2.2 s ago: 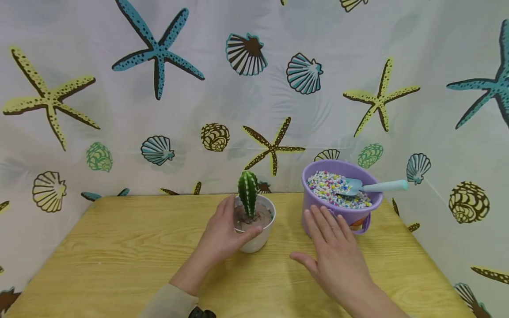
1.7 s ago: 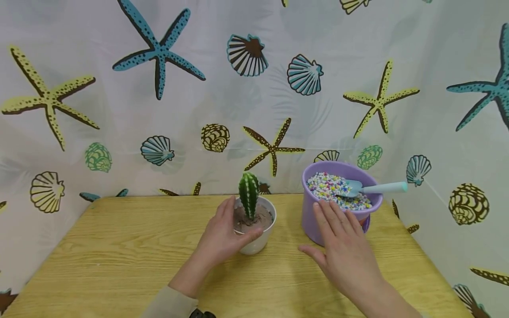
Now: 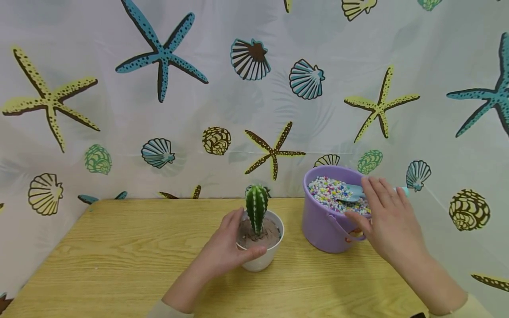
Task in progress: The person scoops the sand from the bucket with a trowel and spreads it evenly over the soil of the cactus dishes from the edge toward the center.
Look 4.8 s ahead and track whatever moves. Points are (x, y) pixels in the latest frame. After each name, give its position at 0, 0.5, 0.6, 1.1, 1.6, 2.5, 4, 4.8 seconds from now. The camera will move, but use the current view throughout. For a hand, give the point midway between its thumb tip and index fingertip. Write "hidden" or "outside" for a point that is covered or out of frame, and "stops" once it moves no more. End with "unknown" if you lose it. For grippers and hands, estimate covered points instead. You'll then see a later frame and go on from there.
light blue plastic trowel: (360, 193) (360, 193) (360, 193) (360, 193) (360, 193) (370, 192) (378, 185) (378, 198)
right hand: (331, 192) (342, 186) (344, 185) (349, 180) (352, 181) (350, 185) (364, 183) (367, 192)

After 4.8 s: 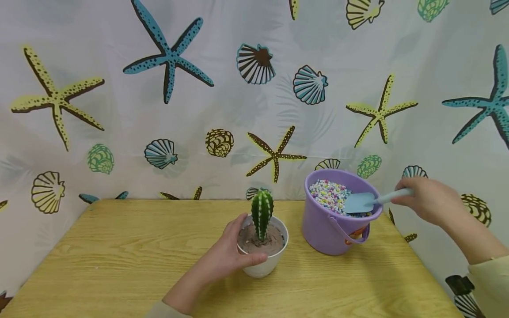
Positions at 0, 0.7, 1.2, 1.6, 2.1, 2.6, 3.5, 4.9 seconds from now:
light blue plastic trowel: (379, 201) (373, 202) (371, 204) (370, 204) (362, 201) (359, 200) (356, 199) (361, 194)
right hand: (367, 195) (359, 198) (354, 201) (354, 202) (344, 200) (341, 198) (338, 196) (347, 191)

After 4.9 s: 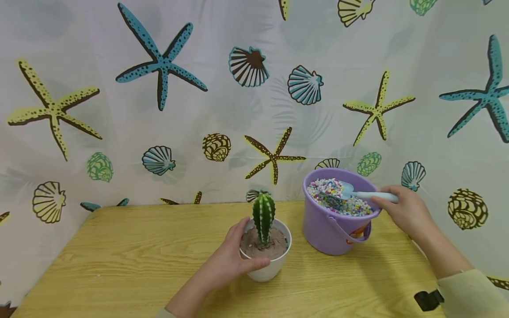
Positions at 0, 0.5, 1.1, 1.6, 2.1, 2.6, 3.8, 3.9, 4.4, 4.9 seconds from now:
light blue plastic trowel: (361, 194) (363, 197) (366, 197) (369, 197) (369, 198) (363, 204) (342, 217) (339, 219) (332, 226) (327, 232)
right hand: (347, 192) (351, 194) (354, 193) (357, 194) (356, 195) (351, 200) (334, 213) (333, 215) (326, 222) (322, 226)

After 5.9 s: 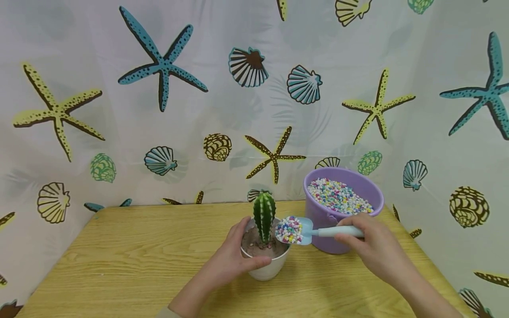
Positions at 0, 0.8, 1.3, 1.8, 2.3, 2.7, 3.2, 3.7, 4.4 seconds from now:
light blue plastic trowel: (320, 232) (316, 231) (314, 230) (313, 229) (311, 228) (311, 227) (310, 226) (308, 225) (306, 223)
right hand: (315, 225) (311, 225) (308, 225) (307, 224) (304, 223) (304, 223) (302, 221) stops

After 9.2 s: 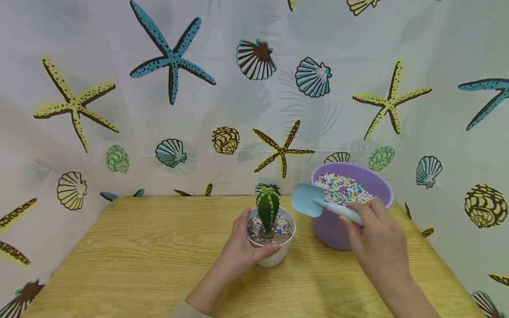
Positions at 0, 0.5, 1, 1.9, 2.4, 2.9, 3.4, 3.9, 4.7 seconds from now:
light blue plastic trowel: (327, 205) (348, 197) (363, 191) (375, 191) (376, 198) (371, 199) (366, 199) (359, 198) (355, 197)
right hand: (322, 208) (340, 200) (355, 193) (363, 189) (363, 193) (358, 194) (352, 194) (342, 195) (339, 195)

